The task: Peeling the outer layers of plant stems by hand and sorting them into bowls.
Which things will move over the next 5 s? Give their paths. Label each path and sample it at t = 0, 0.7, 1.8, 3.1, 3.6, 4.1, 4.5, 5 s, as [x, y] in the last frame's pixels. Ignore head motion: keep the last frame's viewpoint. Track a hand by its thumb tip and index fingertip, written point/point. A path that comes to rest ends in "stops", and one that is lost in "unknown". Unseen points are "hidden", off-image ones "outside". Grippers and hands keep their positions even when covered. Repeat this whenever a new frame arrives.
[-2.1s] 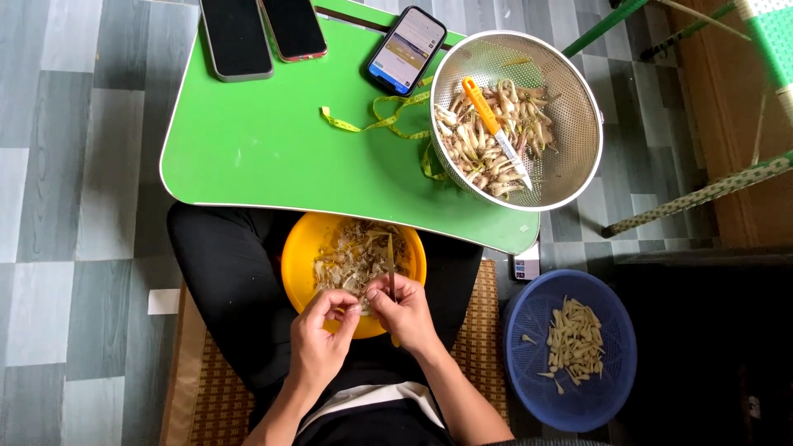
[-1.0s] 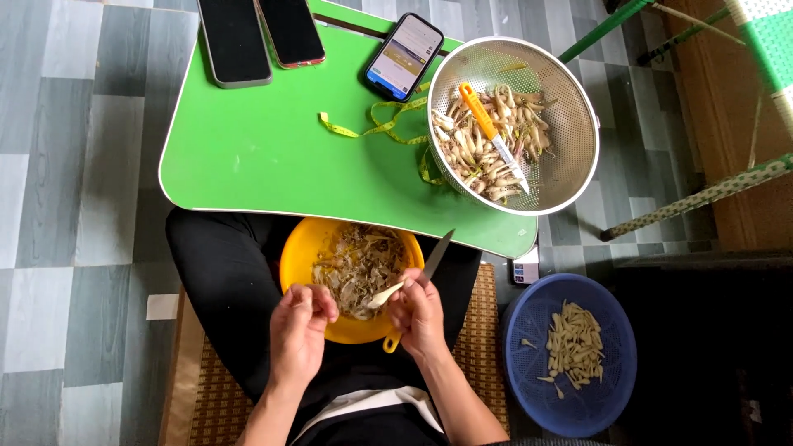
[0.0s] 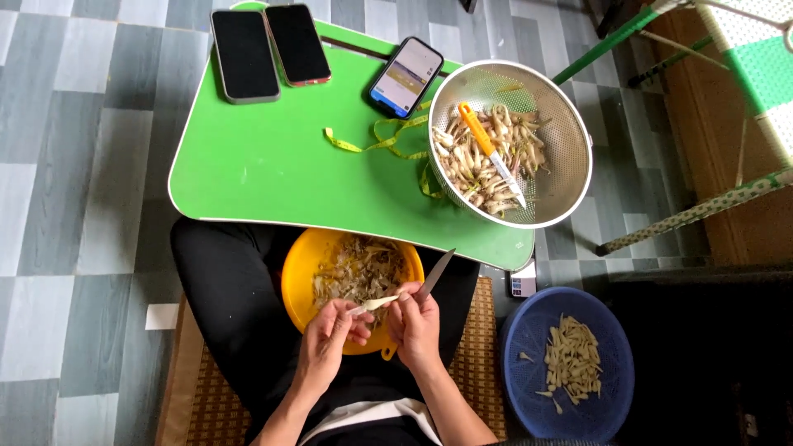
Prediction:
paring knife with yellow handle: [420, 297] [401, 323] [392, 305] [415, 295] [376, 306] [374, 313] [376, 317] [371, 301]
pale scallion bulb stem: [375, 304] [363, 311] [362, 298] [372, 296] [357, 300] [356, 307] [351, 307] [366, 311]
left hand: [354, 314]/[363, 313] [359, 316]/[359, 303] [355, 299]/[364, 287] [367, 290]/[367, 287] [374, 299]/[366, 302] [364, 298]/[362, 311] [354, 303]/[355, 308] [370, 311]/[367, 317]
right hand: [402, 291]/[395, 297] [383, 314]/[377, 313] [370, 294]/[363, 293] [397, 291]/[387, 268] [379, 311]/[365, 288] [378, 319]/[366, 292] [381, 318]/[364, 296] [378, 305]/[367, 293]

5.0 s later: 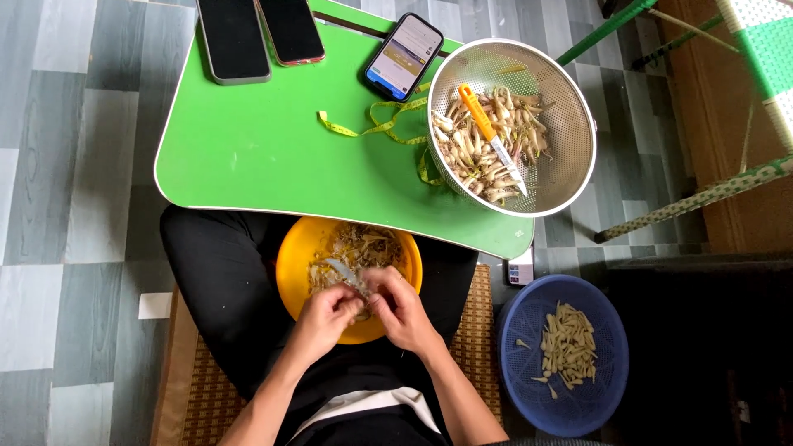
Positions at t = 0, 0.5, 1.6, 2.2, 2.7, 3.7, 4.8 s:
paring knife with yellow handle: [365, 291] [376, 295] [529, 299] [403, 284] [397, 284] [405, 284] [403, 301]
pale scallion bulb stem: hidden hidden hidden [367, 276] [362, 307] [369, 299] [367, 298]
left hand: [365, 300]/[362, 307] [340, 283]/[343, 275] [370, 248]/[376, 235] [369, 280]/[367, 277] [365, 296]/[365, 304] [363, 302]/[360, 308] [361, 291]/[364, 303]
right hand: [373, 295]/[362, 283] [379, 298]/[369, 261] [520, 302]/[520, 290] [379, 280]/[374, 276] [374, 283]/[373, 287] [381, 288]/[377, 291] [375, 291]/[372, 291]

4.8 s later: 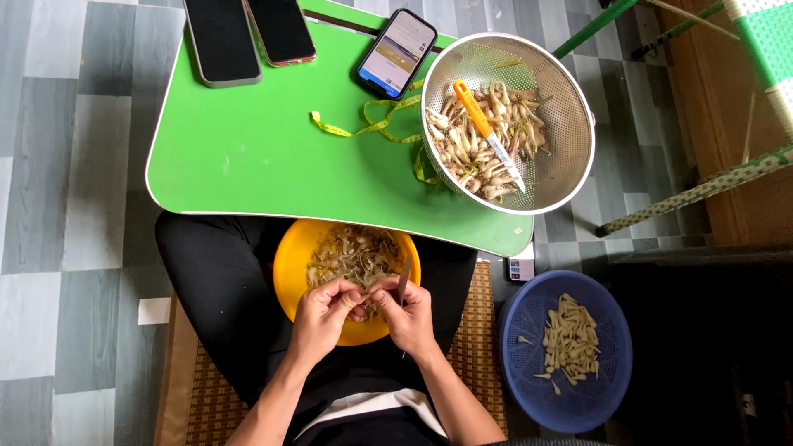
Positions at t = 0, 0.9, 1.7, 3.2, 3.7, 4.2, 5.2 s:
paring knife with yellow handle: [401, 300] [395, 301] [385, 313] [401, 300] [373, 318] [369, 318] [390, 303]
pale scallion bulb stem: [365, 297] [362, 301] [358, 298] [355, 304] [351, 302] [351, 310] [359, 312]
left hand: [359, 291]/[363, 302] [361, 300]/[357, 312] [358, 299]/[352, 287] [355, 311]/[358, 298] [351, 312]/[343, 307] [354, 313]/[345, 312] [368, 314]/[370, 306]
right hand: [373, 290]/[370, 290] [368, 296]/[365, 297] [375, 306]/[364, 307] [389, 296]/[385, 283] [375, 326]/[357, 294] [373, 323]/[358, 302] [374, 300]/[371, 282]

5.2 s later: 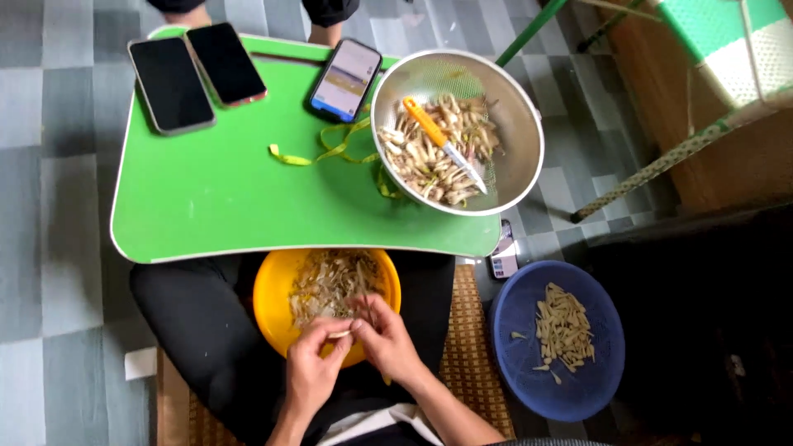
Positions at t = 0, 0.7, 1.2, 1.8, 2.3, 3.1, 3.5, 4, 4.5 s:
paring knife with yellow handle: [370, 320] [350, 337] [350, 336] [361, 319] [354, 312] [394, 330] [368, 334] [369, 330] [376, 328]
pale scallion bulb stem: [341, 333] [334, 325] [331, 325] [331, 315] [559, 306] hidden hidden hidden hidden
pale scallion bulb stem: hidden hidden hidden hidden hidden [406, 251] [343, 328] [341, 327] [343, 334]
left hand: [350, 334]/[352, 326] [334, 329]/[335, 325] [342, 333]/[341, 335] [330, 318]/[331, 315] [546, 307]/[550, 289] [402, 246]/[406, 234] [340, 336]/[341, 325] [338, 331]/[338, 327] [346, 338]/[341, 340]
right hand: [354, 319]/[349, 302] [351, 341]/[334, 316] [352, 338]/[351, 336] [362, 327]/[349, 297] [351, 331]/[348, 301] [388, 306]/[376, 298] [345, 330]/[351, 339] [342, 326]/[346, 321] [348, 325]/[362, 333]

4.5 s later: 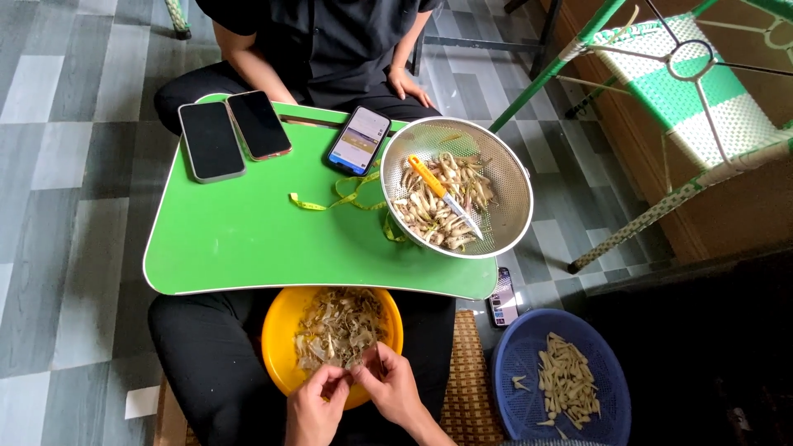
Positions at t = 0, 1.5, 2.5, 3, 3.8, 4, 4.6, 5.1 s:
paring knife with yellow handle: [380, 368] [378, 379] [379, 374] [381, 376] [388, 358] [379, 365] [365, 384] [382, 352]
left hand: [351, 379]/[346, 381] [348, 393]/[338, 395] [348, 383]/[343, 389] [337, 369]/[339, 370] [348, 372]/[349, 365] [350, 378]/[350, 373] [340, 372]/[339, 368] [345, 373]/[348, 375]
right hand: [353, 364]/[367, 373] [345, 379]/[358, 384] [349, 373]/[361, 379] [349, 373]/[356, 376] [359, 362]/[356, 359] [354, 363]/[351, 365] [360, 387]/[361, 382] [355, 359]/[350, 358]

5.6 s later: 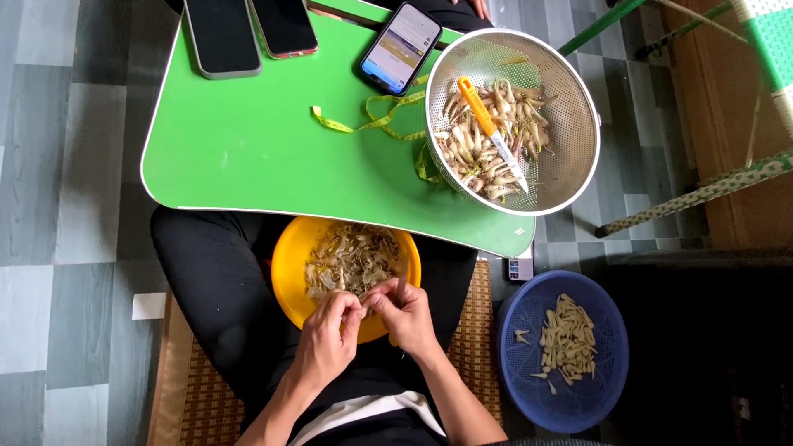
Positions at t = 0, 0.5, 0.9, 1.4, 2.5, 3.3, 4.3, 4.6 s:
paring knife with yellow handle: [400, 300] [414, 291] [405, 298] [397, 305] [404, 305] [402, 309] [396, 310] [407, 305]
left hand: [357, 310]/[354, 315] [358, 311]/[359, 299] [370, 312]/[365, 312] [357, 303]/[356, 312] [337, 299]/[343, 301] [356, 308]/[360, 310] [354, 313]/[351, 314] [360, 311]/[354, 308]
right hand: [372, 294]/[369, 298] [389, 289]/[383, 292] [377, 293]/[372, 298] [371, 297]/[366, 300] [367, 306]/[366, 303] [363, 307]/[367, 309] [364, 307]/[364, 312] [372, 301]/[372, 302]

